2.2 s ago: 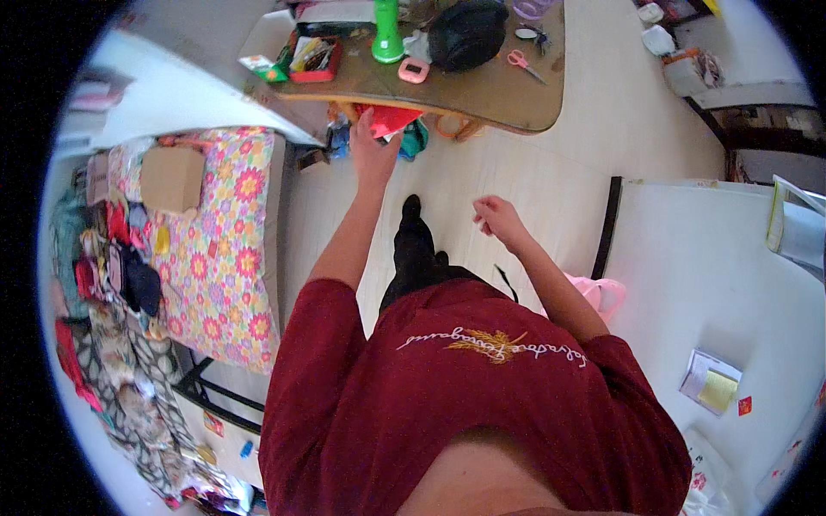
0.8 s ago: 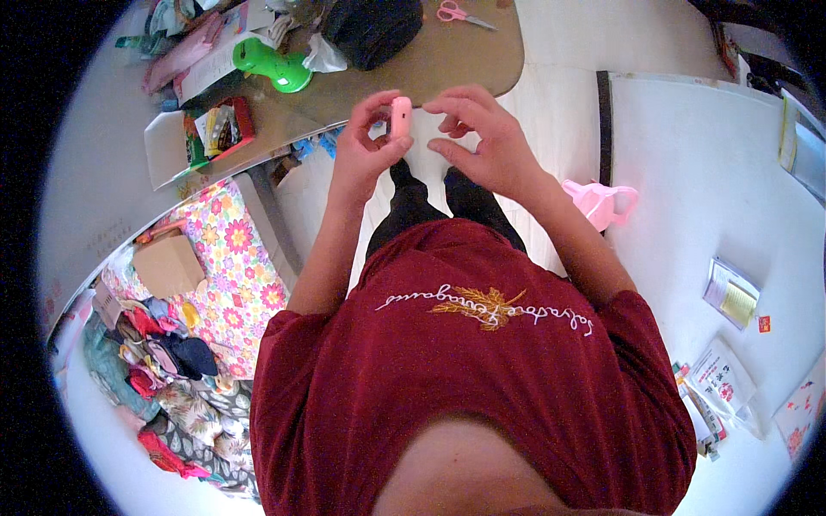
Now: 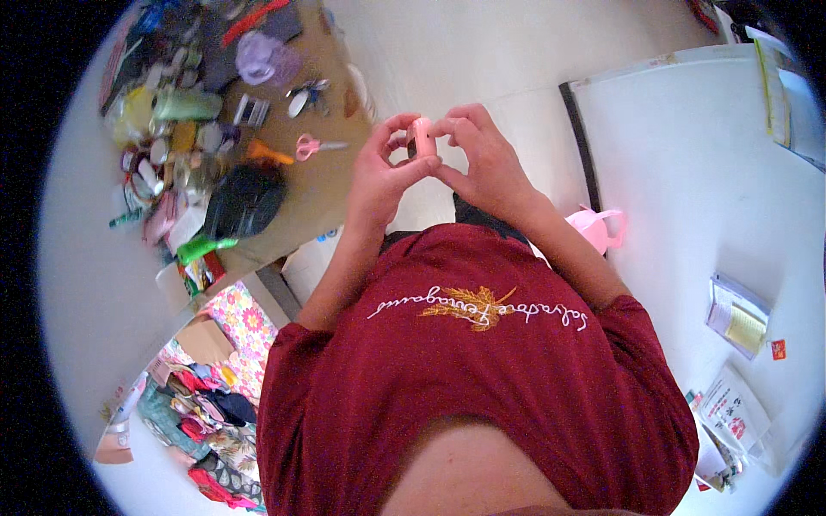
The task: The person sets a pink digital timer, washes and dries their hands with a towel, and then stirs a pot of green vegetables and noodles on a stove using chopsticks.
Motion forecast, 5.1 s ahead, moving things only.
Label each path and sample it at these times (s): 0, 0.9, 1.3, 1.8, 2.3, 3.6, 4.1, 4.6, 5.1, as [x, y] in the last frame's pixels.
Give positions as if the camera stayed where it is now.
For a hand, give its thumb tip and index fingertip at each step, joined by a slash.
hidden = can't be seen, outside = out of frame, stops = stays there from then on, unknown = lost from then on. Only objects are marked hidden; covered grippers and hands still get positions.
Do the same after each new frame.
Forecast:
pink digital timer: [425, 139] outside outside hidden hidden hidden hidden hidden hidden
left hand: [436, 159]/[416, 119] outside outside unknown
right hand: [436, 166]/[440, 131] outside outside unknown

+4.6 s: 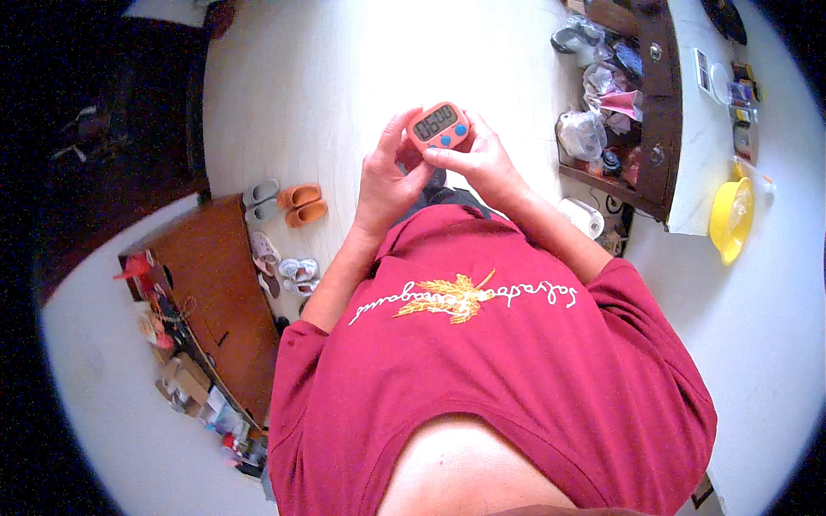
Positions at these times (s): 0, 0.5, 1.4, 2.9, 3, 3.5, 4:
pink digital timer: [438, 128] outside hidden outside outside outside [693, 10]
left hand: [434, 157]/[418, 109] outside outside outside outside outside outside
right hand: [430, 152]/[436, 118] outside outside outside outside [673, 6]/[674, 13] [678, 19]/[675, 21]

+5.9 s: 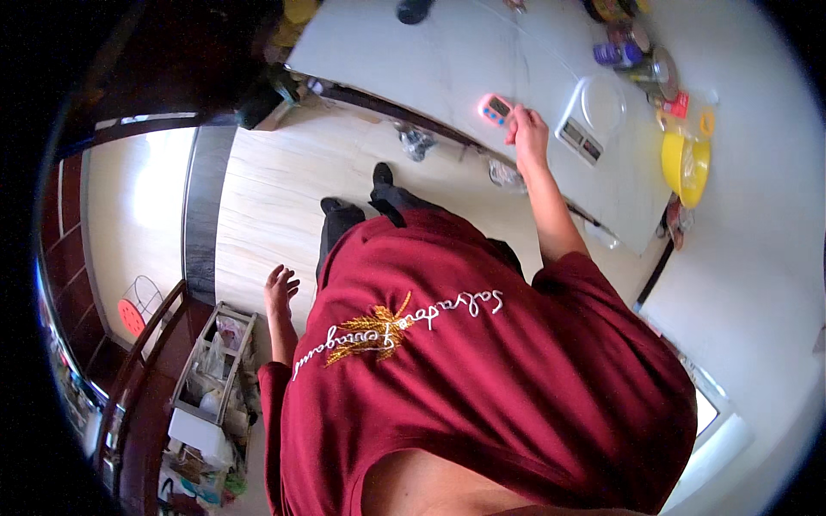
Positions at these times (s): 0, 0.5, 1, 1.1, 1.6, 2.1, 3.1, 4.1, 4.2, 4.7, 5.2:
pink digital timer: [496, 110] [344, 155] hidden hidden hidden hidden hidden hidden hidden hidden hidden
left hand: [284, 269]/[282, 264] [266, 301]/[268, 297] [240, 340]/[241, 337] [231, 321]/[232, 319] [147, 305]/[154, 300] [104, 285]/[110, 285] unknown
right hand: [516, 105]/[509, 115] [194, 109]/[168, 157] [131, 188]/[129, 208] [117, 188]/[116, 206] unknown

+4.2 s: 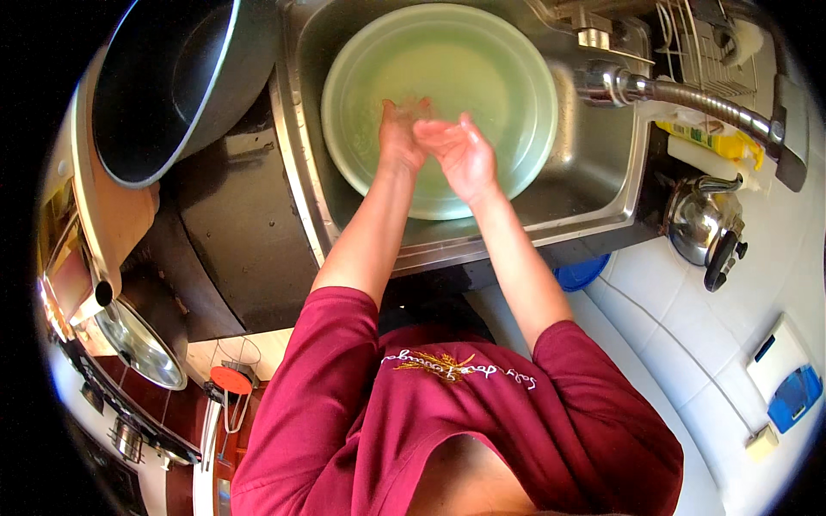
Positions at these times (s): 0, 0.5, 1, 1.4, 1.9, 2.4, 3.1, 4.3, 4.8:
left hand: [384, 101]/[415, 95] [378, 102]/[416, 89] [407, 100]/[433, 94] [435, 105]/[432, 104] [454, 127]/[445, 99] [426, 95]/[447, 106] [452, 124]/[451, 118] [437, 110]/[459, 100] [454, 137]/[457, 113]
right hand: [468, 119]/[431, 126] [474, 87]/[487, 73] [427, 131]/[410, 117] [421, 118]/[422, 108] [473, 101]/[465, 121] [470, 90]/[473, 103] [429, 128]/[430, 110] [431, 116]/[419, 104] [486, 86]/[490, 77]

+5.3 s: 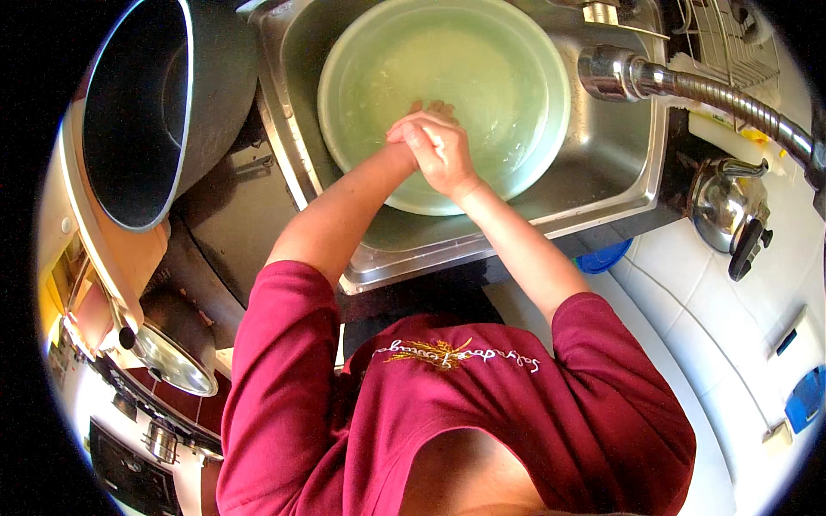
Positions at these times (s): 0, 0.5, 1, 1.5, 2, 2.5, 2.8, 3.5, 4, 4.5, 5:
left hand: [447, 142]/[452, 126] [408, 80]/[430, 81] [484, 98]/[478, 83] [394, 88]/[416, 82] [421, 96]/[448, 90] [496, 94]/[500, 74] [507, 97]/[498, 46] [462, 178]/[477, 108] [460, 203]/[469, 140] [247, 444]/[234, 431] [205, 454]/[196, 452]
right hand: [411, 128]/[399, 138] [507, 80]/[483, 82] [488, 67]/[483, 57] [518, 89]/[509, 83] [423, 165]/[396, 147] [505, 101]/[464, 88] [509, 109]/[464, 76] [512, 127]/[515, 106] [560, 98]/[526, 90] [194, 412]/[208, 429] [185, 449]/[194, 455]

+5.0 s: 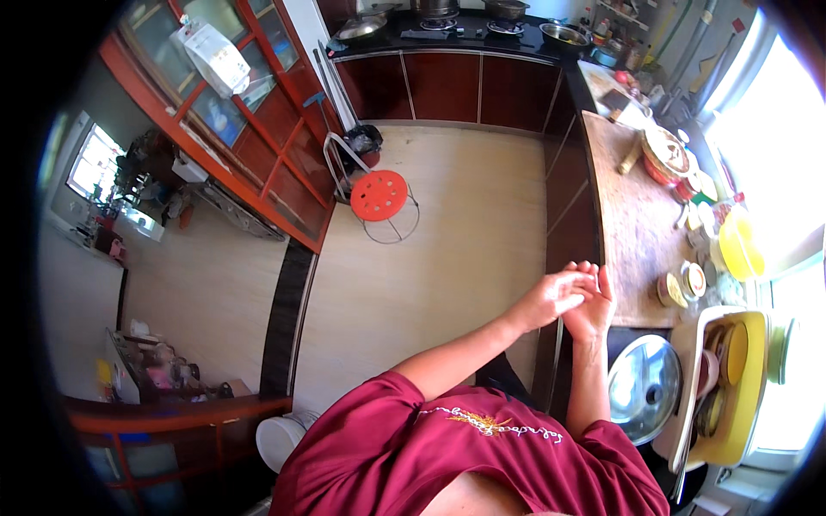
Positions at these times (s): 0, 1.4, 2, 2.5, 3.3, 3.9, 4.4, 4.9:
gray towel: [423, 35] [423, 35] [418, 35] [416, 22] [425, 13] [422, 18] [423, 10] [419, 10]
left hand: [582, 298]/[594, 284] [389, 22]/[393, 24] [394, 36]/[398, 40] [412, 14]/[420, 17] [401, 20]/[413, 22] [404, 12]/[416, 11] [418, 5]/[425, 4] [413, 1]/[429, 3]
right hand: [608, 269]/[599, 275] [449, 29]/[443, 29] [421, 32]/[421, 35] [414, 9]/[415, 13] [432, 5]/[426, 3] outside [431, 7]/[422, 8] [431, 9]/[424, 6]

